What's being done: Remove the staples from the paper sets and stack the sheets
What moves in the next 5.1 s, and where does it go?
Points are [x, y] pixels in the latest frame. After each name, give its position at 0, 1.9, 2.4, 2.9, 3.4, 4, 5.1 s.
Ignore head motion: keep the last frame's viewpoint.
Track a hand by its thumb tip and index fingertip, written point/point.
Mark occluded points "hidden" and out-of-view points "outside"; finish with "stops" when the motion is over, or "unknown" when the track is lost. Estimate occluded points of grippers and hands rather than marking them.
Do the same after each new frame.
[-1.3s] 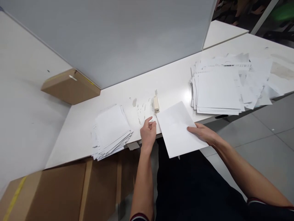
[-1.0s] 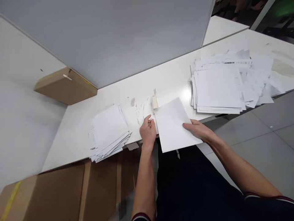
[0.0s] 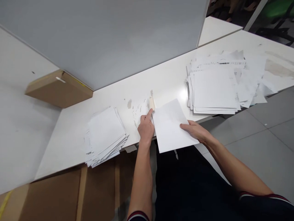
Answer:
white paper set: [174, 126] [213, 89] stops
white paper set: hidden hidden [110, 129] [108, 129] [151, 125] [151, 126] [136, 113]
left hand: [149, 120]/[151, 110] [122, 136]/[116, 131] [124, 141]/[120, 136] [118, 140]/[118, 139] [135, 140]/[131, 135] [120, 135]/[124, 136] [120, 130]/[119, 122]

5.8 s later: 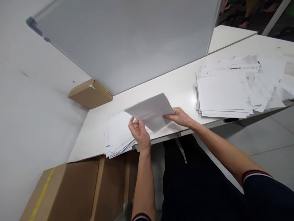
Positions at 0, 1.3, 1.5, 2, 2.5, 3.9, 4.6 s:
white paper set: [151, 111] [158, 108] [160, 113] [182, 132] [181, 127] [227, 86] [225, 87]
left hand: [140, 121]/[132, 117] [144, 123]/[135, 116] [151, 122]/[149, 121] [158, 120]/[155, 116] [157, 121]/[158, 111] [157, 124]/[157, 116] [131, 131]/[133, 132]
right hand: [165, 115]/[163, 116] [170, 115]/[168, 116] [173, 120]/[170, 121] [190, 131]/[188, 129] [187, 126]/[186, 124] [226, 90]/[230, 83] [167, 123]/[165, 124]

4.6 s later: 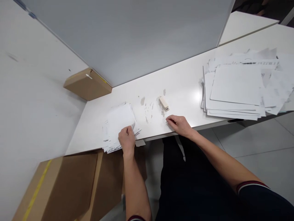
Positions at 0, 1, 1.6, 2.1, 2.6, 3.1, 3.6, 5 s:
white paper set: [121, 121] [170, 124] [163, 128] [167, 134] [151, 106] [161, 115] [165, 118] [192, 125]
left hand: [130, 127]/[132, 128] [139, 131]/[136, 128] [162, 139]/[164, 137] [149, 140]/[146, 137] [138, 120]/[134, 112] [147, 116]/[146, 115] [158, 123]/[153, 117] [161, 115]/[160, 106]
right hand: [169, 121]/[166, 121] [179, 126]/[175, 127] [175, 127]/[173, 133] [179, 134]/[174, 132] [176, 114]/[169, 109] [174, 113]/[170, 108] [181, 112]/[174, 114] [196, 120]/[194, 121]

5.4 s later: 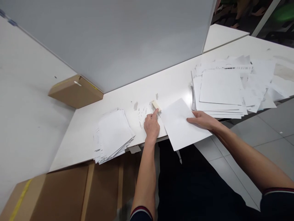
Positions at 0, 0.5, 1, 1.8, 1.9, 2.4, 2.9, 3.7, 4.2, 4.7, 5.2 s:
white paper set: [184, 124] [196, 111] [215, 92] [219, 91] stops
white paper set: hidden [114, 129] [114, 129] [116, 127] [116, 128] [163, 133] [167, 133] [154, 132] [150, 113] [155, 119] [159, 124]
left hand: [155, 119]/[157, 110] [156, 120]/[156, 111] [132, 139]/[126, 136] [127, 135]/[128, 138] [128, 137]/[129, 138] [146, 144]/[145, 139] [135, 140]/[135, 136] [140, 143]/[139, 138] [139, 123]/[135, 117] [140, 123]/[140, 121] [152, 129]/[149, 125]
right hand: [188, 120]/[185, 119] [200, 111]/[199, 110] [217, 92]/[221, 83] [162, 129]/[160, 127] [161, 129]/[159, 128] [170, 126]/[173, 130] [175, 126]/[176, 130] [173, 132]/[171, 133] [168, 115]/[165, 112] [169, 114]/[164, 111] [175, 115]/[168, 117]

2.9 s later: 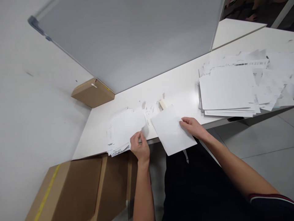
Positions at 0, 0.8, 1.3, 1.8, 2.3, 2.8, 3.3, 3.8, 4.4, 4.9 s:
white paper set: [172, 130] [160, 129] [157, 110] [161, 116] [165, 121] [182, 128] [190, 124] [188, 122] [219, 92] [229, 89]
left hand: [143, 135]/[143, 132] [147, 138]/[147, 134] [146, 119]/[143, 114] [147, 119]/[147, 118] [158, 126]/[155, 123] [154, 121]/[153, 119] [162, 116]/[161, 109] [161, 117]/[164, 108] [146, 129]/[145, 123] [129, 134]/[130, 134]
right hand: [180, 123]/[181, 127] [179, 129]/[177, 130] [174, 112]/[171, 110] [174, 112]/[170, 109] [180, 112]/[174, 114] [185, 117]/[188, 120] [194, 116]/[193, 118] [192, 115]/[192, 117] [229, 89]/[230, 94] [196, 112]/[195, 104]

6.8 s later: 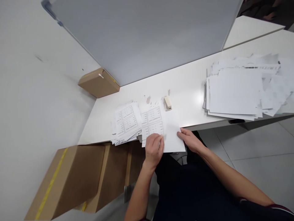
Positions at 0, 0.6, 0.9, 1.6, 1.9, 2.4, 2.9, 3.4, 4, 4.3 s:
paper set with printed tables: [153, 125] [172, 135] [171, 132] [163, 105] [163, 105] [166, 112] [185, 120] [190, 121] [193, 117] [227, 93]
left hand: [161, 140]/[163, 137] [158, 137]/[160, 141] [160, 133]/[162, 131] [152, 112]/[152, 109] [152, 111]/[152, 109] [158, 117]/[153, 112] [157, 110]/[157, 107] [163, 112]/[165, 104] [164, 114]/[167, 105] [146, 125]/[143, 119]
right hand: [176, 132]/[172, 132] [181, 136]/[178, 134] [183, 132]/[179, 130] [176, 108]/[173, 104] [177, 108]/[172, 105] [186, 106]/[179, 107] [192, 115]/[191, 118] [197, 120]/[193, 120] [201, 116]/[197, 115] [237, 95]/[237, 96]

